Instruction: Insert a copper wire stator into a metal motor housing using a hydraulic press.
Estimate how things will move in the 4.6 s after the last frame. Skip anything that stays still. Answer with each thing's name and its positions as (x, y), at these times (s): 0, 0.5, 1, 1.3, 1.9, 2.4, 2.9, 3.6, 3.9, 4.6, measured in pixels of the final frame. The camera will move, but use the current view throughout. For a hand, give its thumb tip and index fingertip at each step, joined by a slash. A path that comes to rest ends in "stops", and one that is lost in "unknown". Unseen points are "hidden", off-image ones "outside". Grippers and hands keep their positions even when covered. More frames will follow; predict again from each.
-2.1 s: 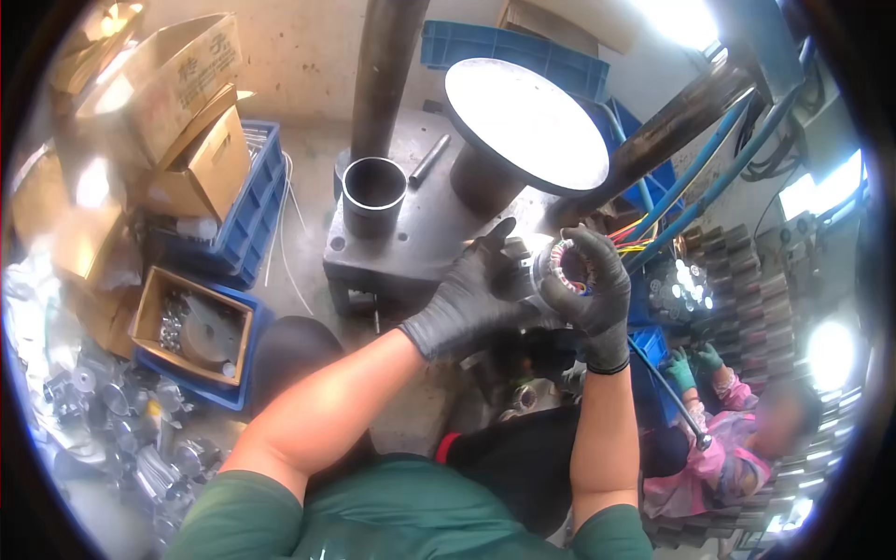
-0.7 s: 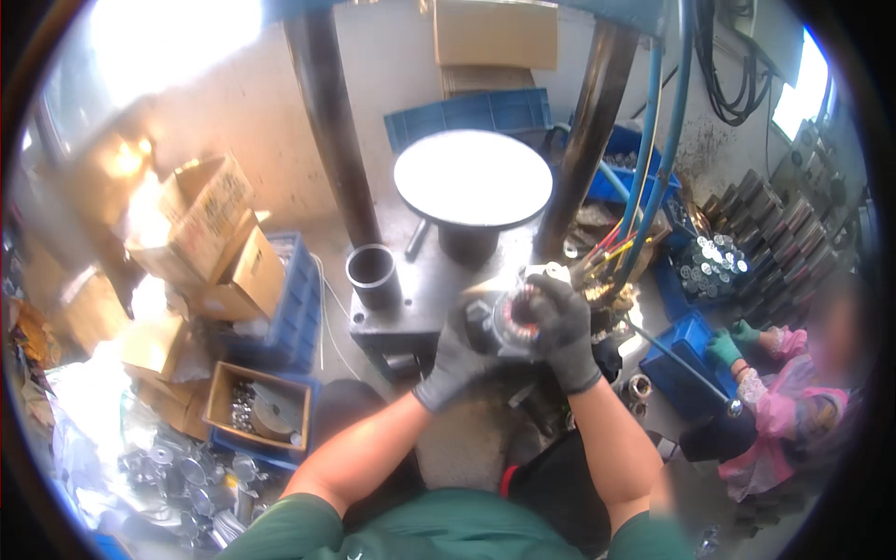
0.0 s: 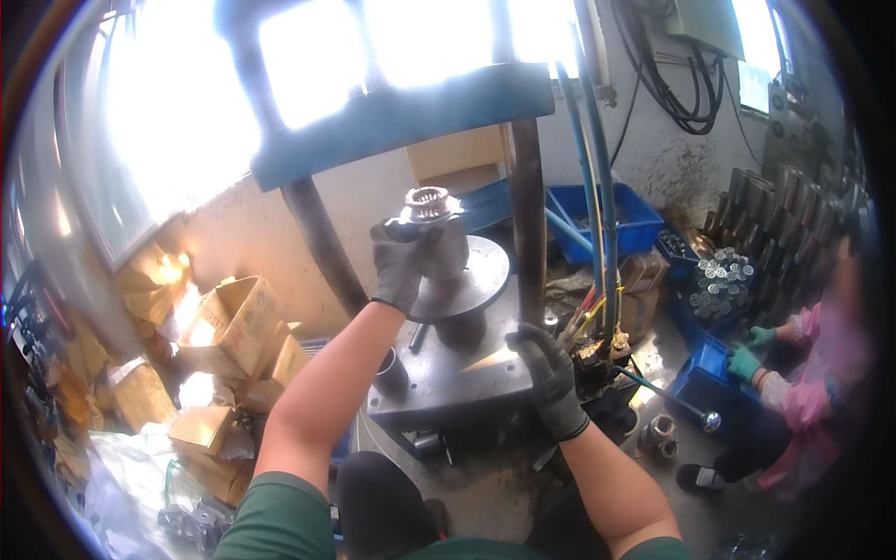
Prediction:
steel pressing sleeve: (389, 372) (389, 372) (383, 369) (374, 366) (421, 178) (428, 185) (427, 184) (424, 184) (420, 185) (421, 200)
press lever with ball knob: (669, 396) (669, 396) (669, 396) (669, 396) (669, 396) (669, 396) (669, 396) (650, 396) (655, 419) (656, 418)
left hand: (436, 231)/(399, 220) (432, 245)/(387, 223) (400, 369)/(372, 345) (387, 362)/(369, 349) (441, 183)/(428, 163) (447, 181)/(420, 173) (456, 209)/(422, 197) (461, 205)/(426, 198) (462, 212)/(425, 197) (462, 227)/(407, 206)
right hand: (527, 343)/(521, 325) (504, 364)/(504, 345) (494, 382)/(499, 363) (485, 400)/(486, 366) (478, 432)/(490, 425) (484, 434)/(491, 424) (489, 437)/(494, 425) (667, 463)/(662, 447) (655, 490)/(671, 480) (654, 484)/(673, 478)

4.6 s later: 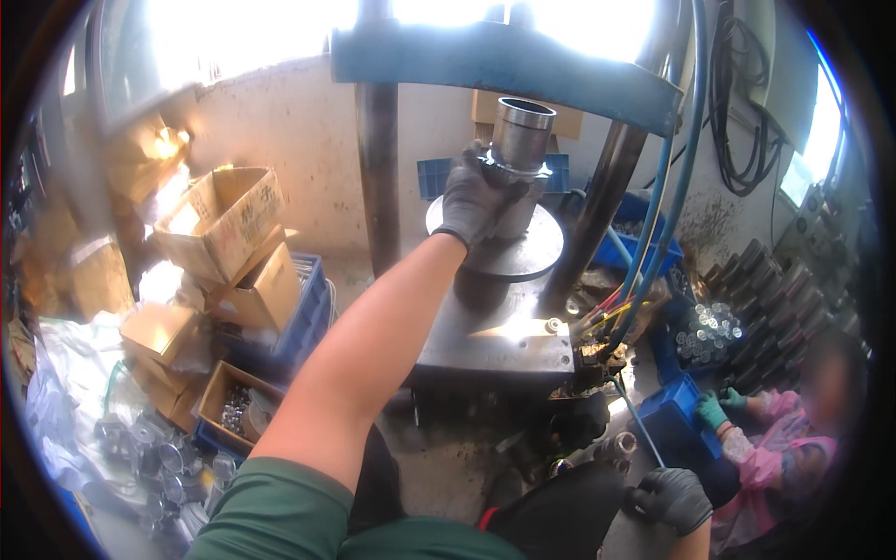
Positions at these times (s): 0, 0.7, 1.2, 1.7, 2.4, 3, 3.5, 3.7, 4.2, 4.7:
ribbed aluminum motor housing: (512, 200) (511, 206) (509, 205) (514, 201) (525, 204) (470, 193) (510, 201) stops
press lever with ball knob: (644, 435) (647, 432) (645, 429) (646, 417) (651, 449) (635, 415) (645, 421) (642, 433) (645, 430) (642, 426)
left hand: (530, 189)/(475, 145) (533, 183)/(478, 153) (527, 185)/(476, 155) (528, 185)/(480, 159) (506, 187)/(493, 157) (450, 171)/(441, 158) (522, 188)/(476, 155) (525, 197)/(485, 157) (522, 191)/(482, 160) (513, 192)/(489, 165)
right hand: (631, 496)/(645, 495) (639, 497)/(648, 493) (650, 491)/(648, 481) (666, 468)/(662, 456) (641, 495)/(637, 479) (640, 468)/(637, 453) (651, 478)/(649, 464) (639, 492)/(640, 487) (640, 492)/(644, 489) (648, 492)/(646, 486)

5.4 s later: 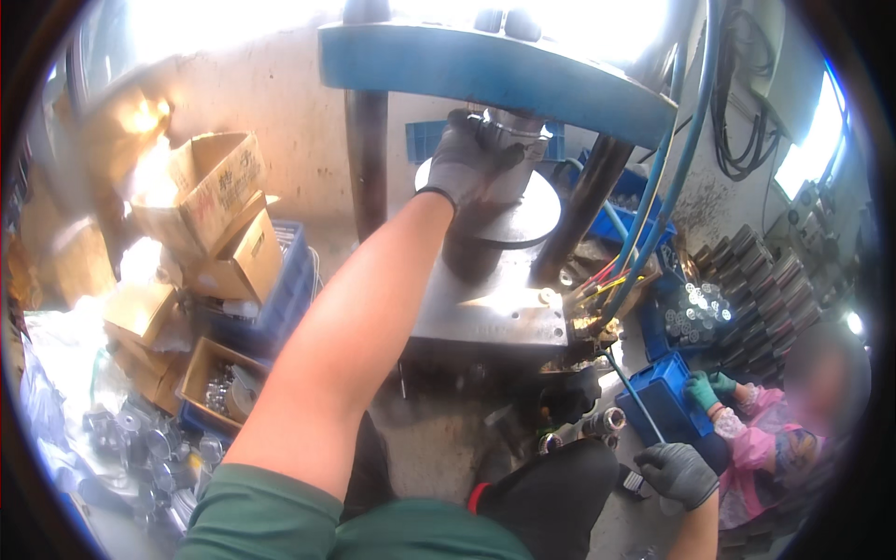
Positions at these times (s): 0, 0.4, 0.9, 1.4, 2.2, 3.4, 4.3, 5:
press lever with ball knob: (638, 402) (642, 399) (643, 407) (644, 406) (644, 400) (650, 398) (671, 308) (657, 318)
left hand: (506, 162)/(478, 128) (507, 167)/(478, 125) (527, 140)/(515, 127) (511, 167)/(494, 128) (512, 161)/(482, 125) (532, 143)/(504, 122) (517, 142)/(491, 112) (526, 142)/(514, 113)
right hand: (643, 470)/(639, 462) (650, 468)/(644, 459) (651, 465)/(645, 454) (652, 466)/(645, 458) (657, 459)/(650, 448) (678, 431)/(674, 419) (710, 244)/(718, 228) (701, 245)/(713, 227)

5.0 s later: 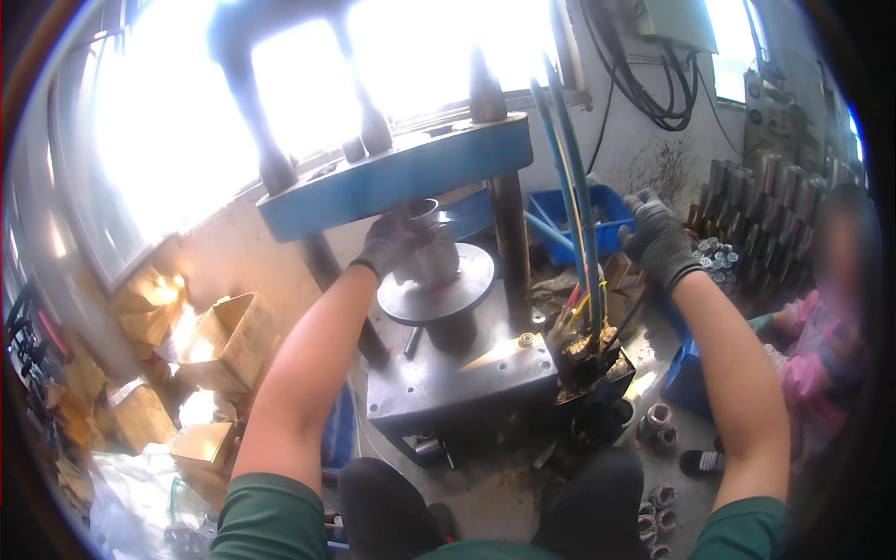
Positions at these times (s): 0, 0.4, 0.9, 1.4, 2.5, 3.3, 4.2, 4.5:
copper wire stator: hidden hidden hidden hidden hidden hidden (466, 232) (548, 301)
ribbed aluminum motor housing: (433, 260) (429, 260) (430, 254) (429, 246) (429, 246) (429, 246) (444, 241) (498, 321)
steel pressing sleeve: (416, 221) (409, 214) (409, 205) (380, 254) (383, 372) stops
press lever with ball knob: (634, 308) (632, 309) (638, 305) (638, 313) (594, 386) (647, 371) stops
left hand: (435, 230)/(421, 210) (434, 201)/(421, 207) (415, 189)/(407, 181) (361, 261)/(362, 255) (469, 389)/(438, 363) (528, 447)/(535, 416) (522, 444)/(527, 429) (513, 453)/(518, 434)
right hand: (623, 224)/(630, 200) (606, 218)/(632, 213) (630, 228)/(636, 225) (637, 230)/(641, 227) (573, 402)/(575, 382) (481, 231)/(485, 226) (477, 243)/(471, 232) (552, 317)/(546, 302)

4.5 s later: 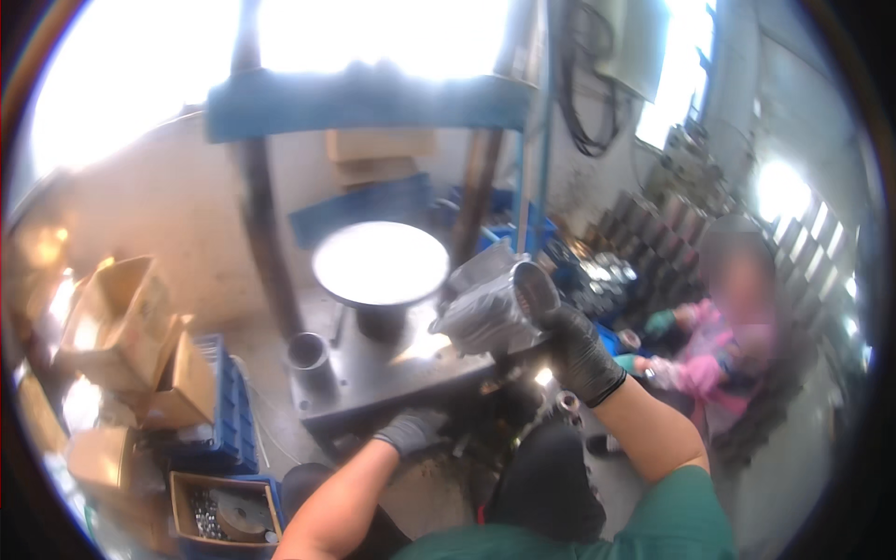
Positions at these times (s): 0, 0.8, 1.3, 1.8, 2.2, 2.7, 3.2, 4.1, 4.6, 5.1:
copper wire stator: (533, 291) (638, 502) hidden hidden hidden hidden hidden hidden hidden hidden
ribbed aluminum motor housing: (497, 307) (640, 500) (628, 528) (655, 540) (653, 533) (658, 524) (658, 524) hidden hidden hidden
copper wire stator: hidden (590, 469) (590, 469) (590, 469) (590, 469) (590, 469) (585, 468) (556, 415) (544, 405) (432, 366)
left hand: (453, 441)/(450, 422) (393, 475)/(399, 459) (368, 462)/(366, 454) (388, 465)/(382, 460) (367, 462)/(358, 451) (374, 465)/(368, 455) (387, 468)/(380, 454) (431, 480)/(424, 466) (480, 411)/(476, 394) (399, 347)/(444, 337)
right hand: (546, 306)/(522, 292) (638, 506)/(633, 503) (634, 521)/(630, 517) (650, 536)/(645, 536) (644, 532)/(637, 533) (615, 516)/(606, 518) (575, 479)/(577, 475) (559, 401)/(564, 398) (538, 409)/(536, 394) (463, 346)/(454, 331)

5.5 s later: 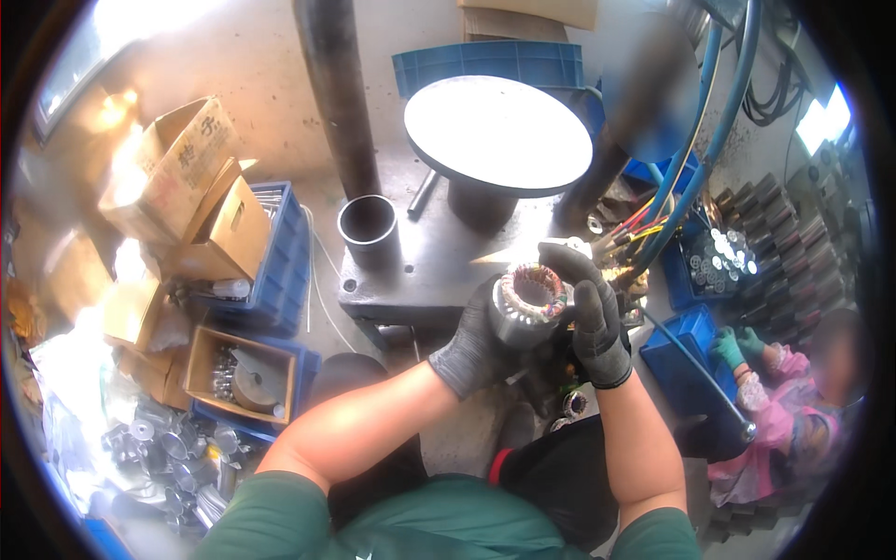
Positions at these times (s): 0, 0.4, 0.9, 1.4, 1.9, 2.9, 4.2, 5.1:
copper wire stator: (526, 304) (534, 323) (531, 329) (532, 326) (545, 320) (531, 325) (524, 316) (535, 310)
left hand: (537, 291)/(554, 289) (539, 311)/(554, 296) (552, 345)/(557, 310) (555, 344)/(564, 311) (537, 326)/(553, 295) (547, 336)/(541, 319) (529, 309)/(528, 307) (556, 317)/(536, 301)
right hand: (586, 281)/(551, 249) (522, 378)/(528, 270) (518, 362)/(530, 277) (519, 348)/(530, 274) (558, 295)/(558, 261) (568, 319)/(557, 319) (527, 400)/(528, 394) (558, 364)/(557, 354)

